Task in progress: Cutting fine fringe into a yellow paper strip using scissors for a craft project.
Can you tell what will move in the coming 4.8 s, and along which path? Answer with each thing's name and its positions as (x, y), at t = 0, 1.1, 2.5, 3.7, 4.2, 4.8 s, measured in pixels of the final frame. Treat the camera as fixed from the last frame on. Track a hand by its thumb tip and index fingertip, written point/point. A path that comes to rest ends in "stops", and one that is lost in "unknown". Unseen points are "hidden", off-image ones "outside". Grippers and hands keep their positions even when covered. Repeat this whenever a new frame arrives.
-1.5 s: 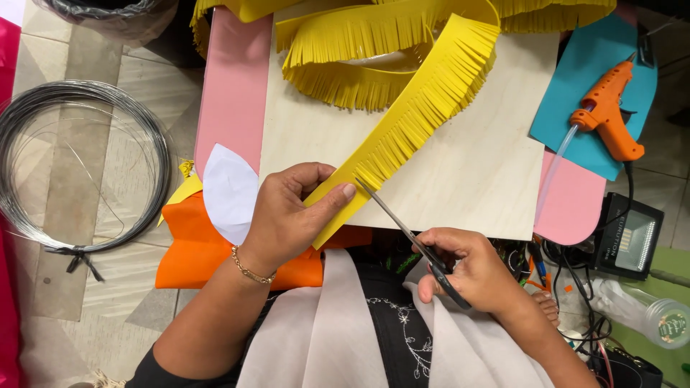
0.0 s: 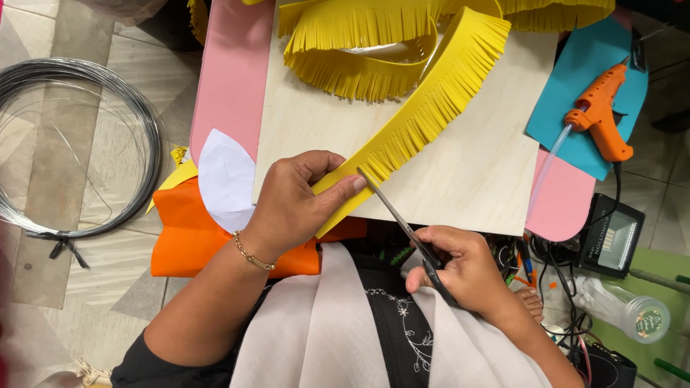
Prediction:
long yellow fringed strip: (437, 97) (437, 93) (413, 78) (408, 77) (409, 77) (419, 87)
left hand: (361, 176)/(350, 175) (362, 189)/(353, 178) (346, 166)/(342, 162) (346, 168)/(343, 158) (345, 171)/(344, 161) (347, 174)/(346, 166)
right hand: (399, 287)/(409, 248) (402, 280)/(414, 245) (397, 290)/(410, 244) (420, 293)/(414, 246) (429, 293)/(416, 251) (419, 291)/(421, 258)

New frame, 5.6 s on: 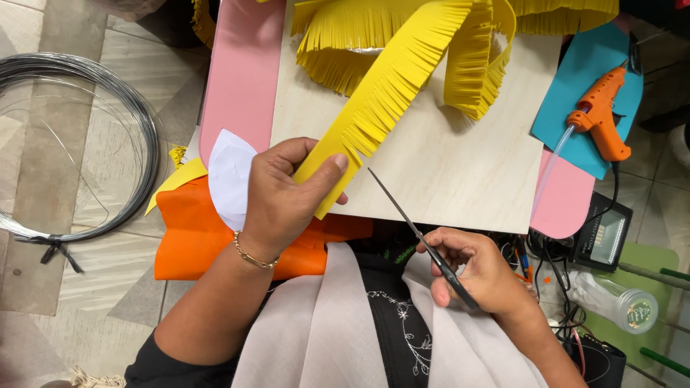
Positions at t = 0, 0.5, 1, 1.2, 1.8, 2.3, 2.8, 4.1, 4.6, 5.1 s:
long yellow fringed strip: (399, 73) (431, 88) (431, 82) (406, 79) (434, 83) (428, 84) (425, 77) (412, 78) (423, 78) (426, 80)
left hand: (342, 159)/(341, 160) (362, 179)/(359, 177) (360, 180)/(359, 178) (353, 167)/(350, 165) (367, 184)/(363, 181) (365, 183)/(357, 179) (362, 190)/(360, 178) (353, 159)/(349, 155) (361, 171)/(357, 167) (359, 170)/(358, 168)
right hand: (431, 303)/(419, 250) (426, 301)/(414, 249) (417, 289)/(419, 254) (427, 299)/(422, 250) (416, 288)/(422, 253) (424, 298)/(424, 245) (416, 280)/(425, 245) (420, 296)/(420, 239) (413, 280)/(420, 245) (416, 291)/(417, 242)

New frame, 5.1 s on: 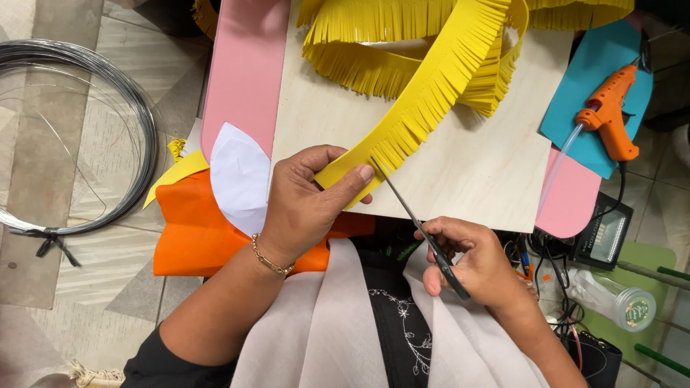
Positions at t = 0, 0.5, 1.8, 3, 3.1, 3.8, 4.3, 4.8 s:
right hand: (419, 290)/(420, 240) (413, 276)/(421, 241) (415, 287)/(424, 238) (409, 279)/(416, 242) (408, 271)/(418, 240) (423, 290)/(421, 234) (418, 291)/(420, 235) (405, 277)/(412, 235)

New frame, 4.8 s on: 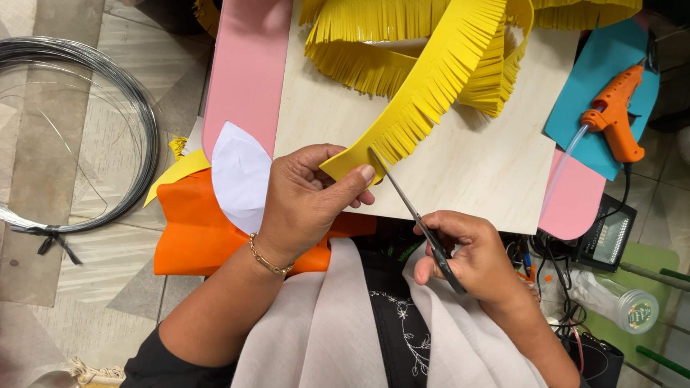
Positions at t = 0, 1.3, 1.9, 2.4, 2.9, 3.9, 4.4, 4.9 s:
long yellow fringed strip: (440, 71) (429, 70) (433, 67) (428, 68) (437, 61) (400, 66) (427, 71) (454, 72)
black-handled scissors: (425, 228) (425, 224) (426, 225) (422, 221) (393, 221) (417, 243) (571, 298) (446, 268)
left hand: (369, 171)/(364, 170) (370, 162)/(364, 157) (368, 159)/(360, 153) (367, 159)/(359, 153) (366, 150)/(351, 144) (318, 143)/(320, 145) (312, 167)/(308, 150) (371, 198)/(366, 172)
right hand: (407, 278)/(415, 236) (411, 272)/(420, 237) (411, 287)/(423, 230) (403, 273)/(414, 236) (377, 261)/(395, 211) (405, 290)/(422, 244) (523, 321)/(579, 256) (426, 310)/(438, 262)

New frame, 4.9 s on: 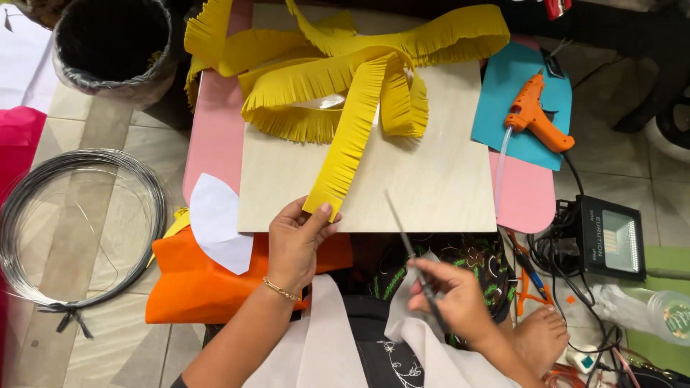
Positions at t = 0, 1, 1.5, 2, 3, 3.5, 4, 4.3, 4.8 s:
long yellow fringed strip: (359, 108) (351, 123) (347, 126) (336, 127) stops
black-handled scissors: (416, 266) (375, 275) (370, 273) (372, 271) (371, 270) (370, 266) stops
left hand: (326, 209)/(323, 195) (301, 225)/(297, 213) (300, 229)/(298, 218) (292, 223)/(289, 219) (298, 225)/(292, 219) (305, 228)/(301, 225) (305, 229)/(299, 223) (306, 230)/(302, 221) (296, 225)/(292, 223)
right hand: (407, 310)/(410, 263) (375, 315)/(371, 271) (369, 308)/(365, 272) (374, 323)/(370, 275) (374, 329)/(371, 274) (368, 308)/(367, 274) (371, 322)/(368, 270) (367, 310)/(371, 273) (374, 319)/(368, 270)

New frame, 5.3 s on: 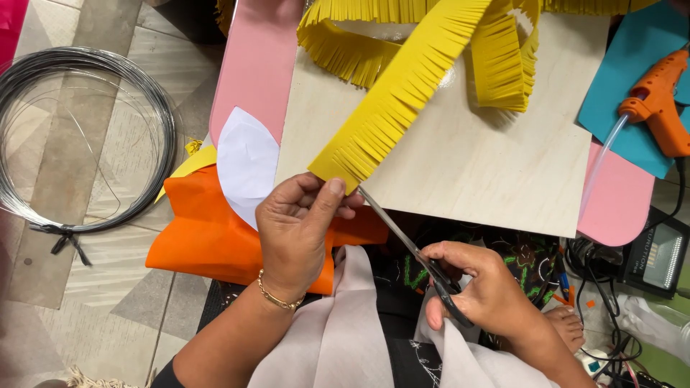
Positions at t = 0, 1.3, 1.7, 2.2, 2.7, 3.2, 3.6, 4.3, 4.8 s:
long yellow fringed strip: (412, 75) (435, 79) (415, 77) (436, 81) (435, 81) (425, 78) (431, 82) (440, 81) (427, 81)
left hand: (337, 189)/(333, 185) (359, 204)/(354, 194) (345, 189)/(339, 187) (362, 205)/(361, 202) (355, 196)/(350, 189) (348, 188)/(346, 183) (354, 195)/(351, 192) (367, 205)/(366, 200) (342, 184)/(343, 178)
right hand: (418, 328)/(422, 266) (419, 304)/(421, 263) (419, 320)/(421, 260) (418, 320)/(420, 262) (418, 310)/(423, 259) (423, 320)/(425, 267) (420, 322)/(421, 264) (420, 306)/(422, 264) (425, 320)/(425, 264)

